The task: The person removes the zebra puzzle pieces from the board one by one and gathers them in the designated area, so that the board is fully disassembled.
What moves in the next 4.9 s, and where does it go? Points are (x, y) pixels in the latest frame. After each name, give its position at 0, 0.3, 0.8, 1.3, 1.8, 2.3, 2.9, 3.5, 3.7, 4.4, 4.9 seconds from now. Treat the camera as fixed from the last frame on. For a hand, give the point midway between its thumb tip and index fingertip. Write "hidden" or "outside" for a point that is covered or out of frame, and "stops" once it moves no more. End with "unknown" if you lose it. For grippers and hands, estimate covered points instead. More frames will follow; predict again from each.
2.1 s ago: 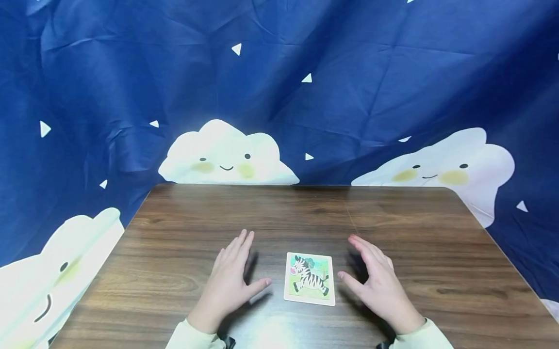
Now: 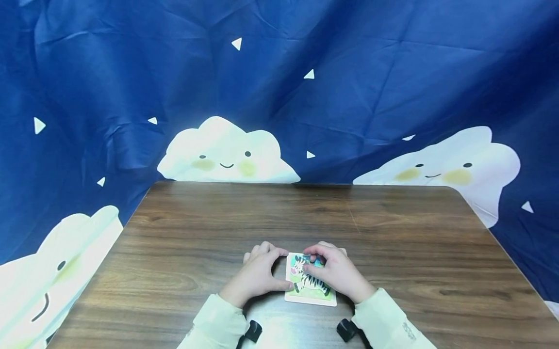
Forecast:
teal puzzle piece with zebra head: (298, 263) (298, 263) (297, 261) (298, 260) (297, 261) (298, 262) (300, 262) (314, 257) (321, 252) (339, 240) (352, 234)
right hand: (309, 260) (303, 261) (301, 262) (303, 261) (305, 261) (306, 257) (308, 257) (323, 250) (330, 246) (350, 237) (362, 230)

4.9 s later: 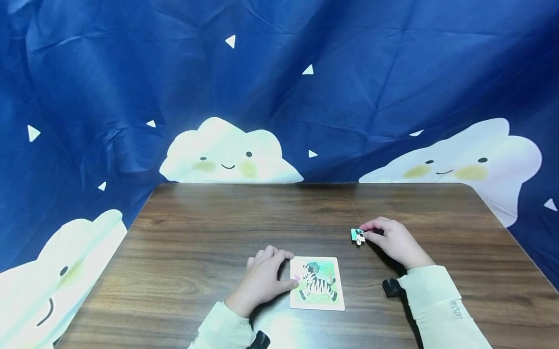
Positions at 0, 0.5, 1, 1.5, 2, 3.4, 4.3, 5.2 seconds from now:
teal puzzle piece with zebra head: (357, 236) (367, 232) (379, 226) stops
right hand: (368, 231) (375, 229) (387, 223) (387, 222) (387, 219) (330, 254) (312, 269) (312, 268)

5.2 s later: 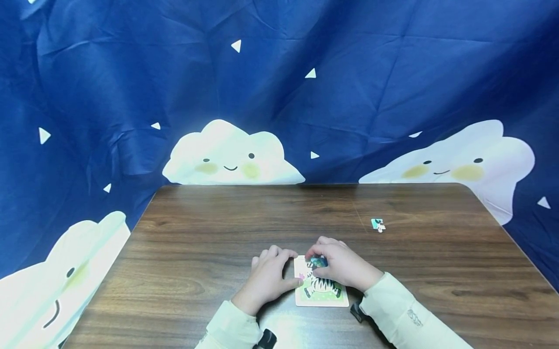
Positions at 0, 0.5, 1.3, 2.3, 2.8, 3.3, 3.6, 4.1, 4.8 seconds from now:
right hand: (315, 266) (323, 263) (328, 261) (327, 259) (332, 261) (337, 267) (339, 268) (339, 269) (341, 264)

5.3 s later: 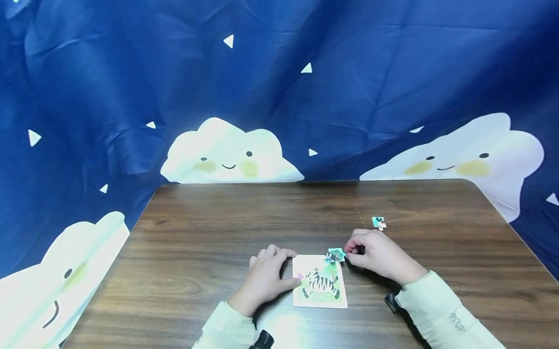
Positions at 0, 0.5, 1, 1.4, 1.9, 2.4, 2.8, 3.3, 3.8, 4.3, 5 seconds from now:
teal puzzle piece with zebra mane: (335, 255) (361, 247) (380, 236) (396, 230) (405, 225) stops
right hand: (353, 255) (377, 248) (397, 238) (412, 232) (421, 226) (422, 224) (423, 223) (424, 223) (423, 221) (411, 224) (365, 240)

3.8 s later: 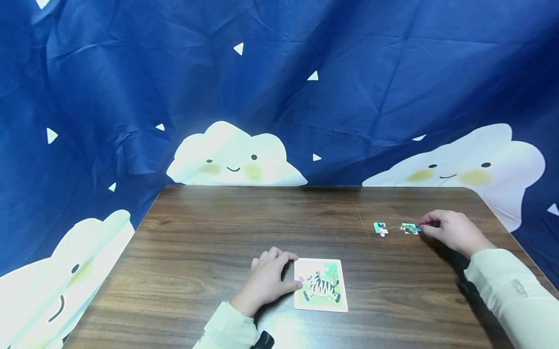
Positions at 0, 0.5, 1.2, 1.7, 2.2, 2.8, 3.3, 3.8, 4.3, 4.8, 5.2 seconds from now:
right hand: (424, 227) (413, 229) (367, 244) (344, 255) (333, 271) (334, 276) (335, 275) (336, 270) (339, 270) stops

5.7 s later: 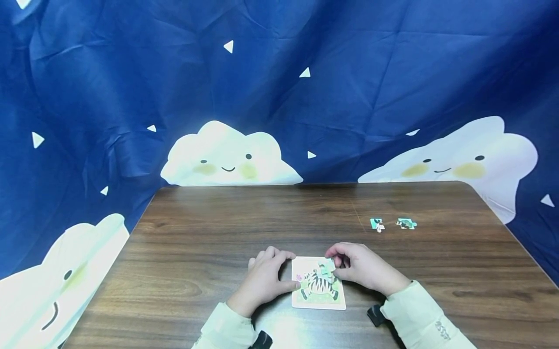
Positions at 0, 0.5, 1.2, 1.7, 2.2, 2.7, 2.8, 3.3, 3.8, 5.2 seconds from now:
green corner puzzle piece: (327, 267) (337, 258) (366, 241) (386, 234) (408, 229) (418, 227) (424, 226) (433, 223) stops
right hand: (338, 265) (347, 256) (375, 240) (395, 232) (416, 228) (426, 224) (432, 223) (442, 220) (442, 218) (382, 226)

